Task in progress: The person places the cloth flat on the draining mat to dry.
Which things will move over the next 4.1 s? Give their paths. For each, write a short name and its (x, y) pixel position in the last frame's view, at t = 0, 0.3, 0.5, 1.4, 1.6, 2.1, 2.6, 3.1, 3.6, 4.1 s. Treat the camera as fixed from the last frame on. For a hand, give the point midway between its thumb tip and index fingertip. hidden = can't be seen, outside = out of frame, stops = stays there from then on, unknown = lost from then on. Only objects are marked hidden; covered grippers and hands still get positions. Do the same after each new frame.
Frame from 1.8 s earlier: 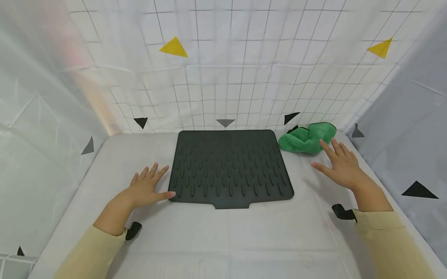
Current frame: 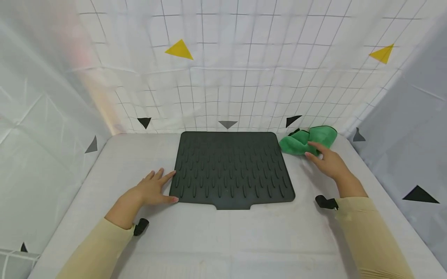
green cloth with black trim: (308, 141) (308, 141) (307, 141) (305, 141) (303, 141) (298, 144) (294, 140) (282, 132) (260, 129) (239, 142)
right hand: (312, 147) (312, 148) (312, 148) (311, 144) (314, 140) (318, 132) (317, 123) (304, 113) (281, 109) (254, 124)

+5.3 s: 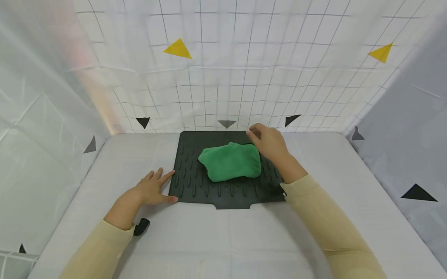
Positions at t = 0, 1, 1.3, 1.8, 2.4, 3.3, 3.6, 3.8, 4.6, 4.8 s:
green cloth with black trim: (230, 162) (230, 162) (230, 162) (230, 162) (233, 164) (233, 148) (231, 159) stops
right hand: (253, 132) (266, 140) (262, 141) (256, 145) (255, 148) (282, 139) (278, 157) (276, 160) (267, 147) (266, 149)

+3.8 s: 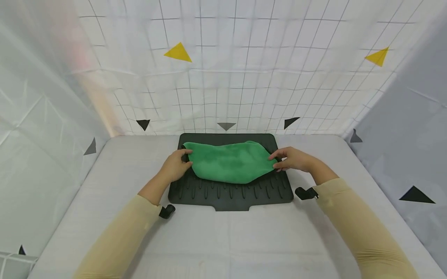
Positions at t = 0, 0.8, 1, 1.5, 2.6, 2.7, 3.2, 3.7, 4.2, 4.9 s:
green cloth with black trim: (230, 162) (230, 162) (230, 163) (232, 159) (232, 166) (233, 166) (233, 166) (233, 168) (233, 171) (233, 172)
left hand: (197, 156) (203, 172) (203, 170) (201, 160) (202, 170) (202, 173) (205, 167) (204, 174) (205, 182) (204, 173)
right hand: (275, 162) (266, 149) (265, 150) (269, 149) (276, 169) (276, 172) (277, 172) (280, 178) (278, 183) (281, 171)

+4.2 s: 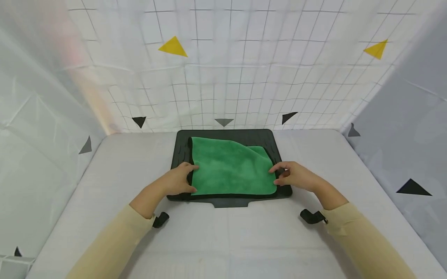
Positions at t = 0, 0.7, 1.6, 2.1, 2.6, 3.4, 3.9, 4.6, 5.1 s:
left hand: (203, 179) (201, 170) (199, 145) (199, 145) (198, 153) (202, 151) (201, 144) (200, 142) (200, 136)
right hand: (277, 179) (280, 167) (265, 146) (265, 145) (277, 152) (270, 148) (272, 141) (267, 139) (266, 134)

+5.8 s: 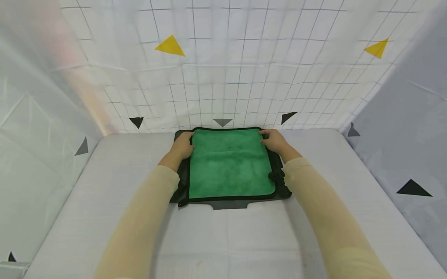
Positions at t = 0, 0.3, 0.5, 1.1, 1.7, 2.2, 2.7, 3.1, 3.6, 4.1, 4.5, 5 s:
left hand: (198, 139) (199, 140) (199, 139) (202, 141) (225, 158) (225, 168) (215, 174) unknown
right hand: (264, 137) (264, 138) (264, 138) (262, 139) (242, 154) (246, 168) (256, 170) (266, 175) (268, 172) (264, 145) (259, 138) (254, 141)

